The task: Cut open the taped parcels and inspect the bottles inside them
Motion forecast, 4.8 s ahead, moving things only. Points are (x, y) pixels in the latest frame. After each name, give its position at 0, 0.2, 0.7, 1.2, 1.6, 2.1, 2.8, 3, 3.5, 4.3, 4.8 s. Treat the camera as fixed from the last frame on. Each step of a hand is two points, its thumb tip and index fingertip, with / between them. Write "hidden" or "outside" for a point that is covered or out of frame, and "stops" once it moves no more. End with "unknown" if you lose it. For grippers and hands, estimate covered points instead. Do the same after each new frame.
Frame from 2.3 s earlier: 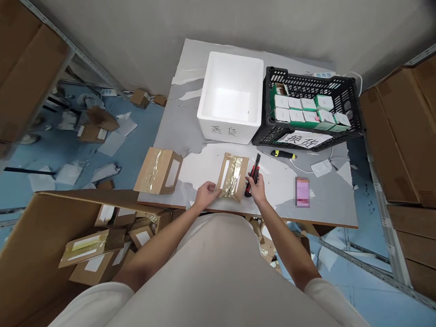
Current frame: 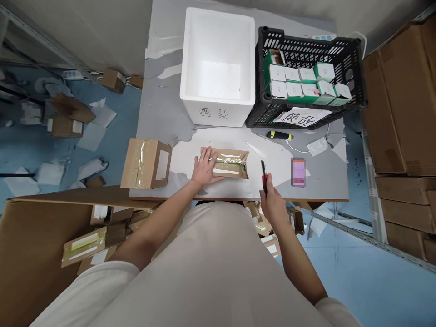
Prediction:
small taped cardboard parcel: (228, 163) (225, 164) (220, 161) (220, 161) (222, 160) (226, 155) (226, 162) (223, 164) (218, 163) (227, 162) (228, 157)
red and black utility knife: (264, 180) (260, 171) (251, 188) stops
green and white product box: hidden hidden hidden (210, 160) (210, 160) (210, 160) (216, 164) (212, 167) (206, 164) (218, 164) (221, 155)
crumpled white paper wad: hidden hidden hidden (224, 156) (224, 156) (228, 188) (225, 158) stops
left hand: (224, 177)/(217, 153) (222, 179)/(220, 162) (215, 177)/(221, 171) (214, 177)/(219, 172) (218, 178)/(221, 167) (212, 174)/(217, 171) (217, 181)/(210, 170) (216, 186)/(210, 168) (218, 185)/(218, 172) (226, 187)/(230, 173) (217, 184)/(215, 159)
right hand: (262, 191)/(267, 174) (263, 185)/(264, 172) (229, 164)/(222, 152) (230, 147)/(226, 146) (229, 145)/(227, 141) (237, 179)/(231, 173) (236, 167)/(236, 157) (238, 170)/(234, 157) (235, 166)/(232, 149) (239, 167)/(237, 149) (242, 158)/(237, 151)

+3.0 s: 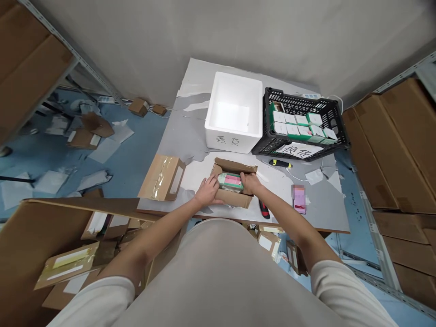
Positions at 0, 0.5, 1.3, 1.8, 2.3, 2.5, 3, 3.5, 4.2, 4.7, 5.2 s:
small taped cardboard parcel: (233, 183) (230, 181) (237, 182) (238, 175) (238, 176) (238, 175) (234, 156) stops
green and white product box: (232, 181) (232, 177) (236, 180) (237, 173) (240, 163) (241, 160) (270, 175) (236, 198) (237, 201) (235, 201) (232, 202)
left hand: (225, 203)/(221, 186) (227, 203)/(228, 190) (234, 205)/(238, 192) (226, 202)/(226, 178) (218, 197)/(221, 184) (219, 195)/(222, 183) (218, 180)/(221, 159) (234, 204)/(228, 185) (236, 211)/(236, 185) (235, 208)/(236, 186) (232, 203)/(236, 189)
right hand: (245, 191)/(242, 178) (244, 186)/(242, 171) (246, 188)/(244, 172) (249, 180)/(245, 173) (243, 173)/(243, 159) (240, 170)/(237, 159) (271, 200)/(270, 180) (233, 206)/(230, 189) (243, 195)/(236, 193) (241, 205)/(238, 203) (233, 201)/(237, 193)

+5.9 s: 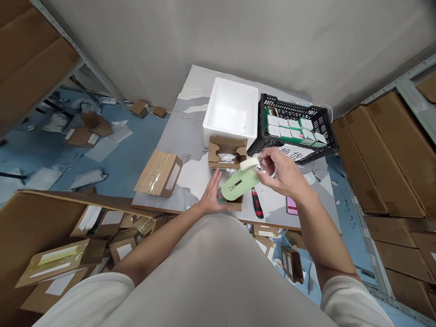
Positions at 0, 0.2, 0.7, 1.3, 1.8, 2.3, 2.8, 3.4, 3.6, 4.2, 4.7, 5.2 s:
green and white product box: (230, 200) (241, 205) (241, 205) (241, 205) (241, 205) (241, 205) (232, 199) (227, 188) (226, 187) (224, 182) (231, 180) (231, 183)
light green bottle: (241, 181) (241, 171) (243, 173) (245, 173) (244, 171) (246, 173) (255, 174) (246, 188) (238, 189) (225, 189) hidden hidden
left hand: (233, 211)/(224, 173) (234, 201)/(226, 177) (233, 195)/(230, 183) (224, 187)/(235, 185) (218, 185)/(239, 189) (224, 186)/(237, 187) (221, 226)/(223, 191) (228, 203)/(227, 177) (228, 203)/(231, 182) (225, 200)/(225, 178) (231, 197)/(222, 176) (228, 204)/(226, 181)
right hand: (259, 172)/(260, 163) (258, 151)/(257, 146) (261, 151)/(255, 147) (262, 149)/(261, 148) (272, 149)/(261, 145) (265, 155)/(258, 144) (272, 170)/(279, 156) (256, 194)/(261, 181) (243, 196)/(243, 185) (229, 206)/(222, 189) (233, 193)/(236, 177) (228, 199)/(224, 190)

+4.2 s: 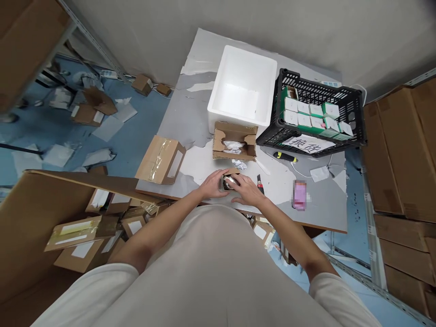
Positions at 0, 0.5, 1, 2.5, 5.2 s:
small taped cardboard parcel: (234, 143) (234, 143) (234, 143) (231, 149) (270, 224)
green and white product box: (228, 181) (233, 180) (233, 183) (304, 96) (308, 96)
left hand: (229, 193)/(230, 170) (235, 191)/(227, 168) (231, 198)/(231, 173) (220, 163)/(227, 157) (252, 245)/(265, 220)
right hand: (233, 200)/(226, 182) (237, 188)/(242, 170) (231, 193)/(228, 183) (300, 99)/(310, 92) (292, 294)/(290, 284)

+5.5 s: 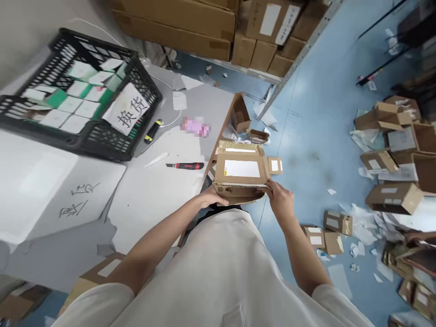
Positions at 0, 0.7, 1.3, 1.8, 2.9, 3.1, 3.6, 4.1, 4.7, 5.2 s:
small taped cardboard parcel: (241, 169) (249, 162) (243, 176) (243, 176) hidden hidden hidden hidden hidden hidden
larger taped cardboard parcel: (95, 277) (95, 277) (95, 277) (95, 277) (102, 303) (105, 301) (142, 217) (153, 206) (159, 207) (161, 206)
right hand: (265, 186)/(265, 186) (280, 185)/(277, 175) (264, 183)/(264, 172) (235, 164)/(232, 155) (78, 287)/(80, 280) (92, 279)/(95, 271) (157, 202)/(165, 197) (175, 196)/(168, 185) (165, 187)/(170, 187) (181, 196)/(172, 187)

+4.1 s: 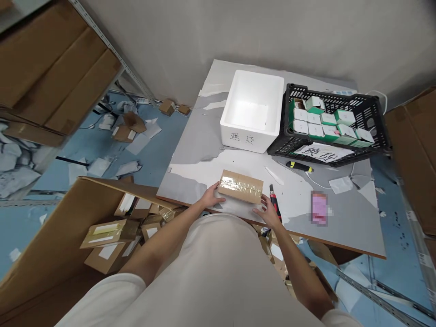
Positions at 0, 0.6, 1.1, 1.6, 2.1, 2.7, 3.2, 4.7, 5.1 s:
red and black utility knife: (275, 203) (275, 203) (275, 203) (275, 203) (275, 203) (275, 203) (275, 203) (241, 188) (241, 188)
left hand: (226, 199)/(223, 182) (221, 187)/(222, 191) (220, 202)/(222, 191) (224, 184)/(219, 191) unknown
right hand: (253, 208)/(259, 196) (259, 196)/(256, 196) (251, 210)/(255, 197) (258, 190)/(258, 200) (255, 207)/(257, 196) (257, 194)/(254, 200) (251, 211)/(255, 195) (249, 195)/(235, 187) (248, 194)/(233, 186)

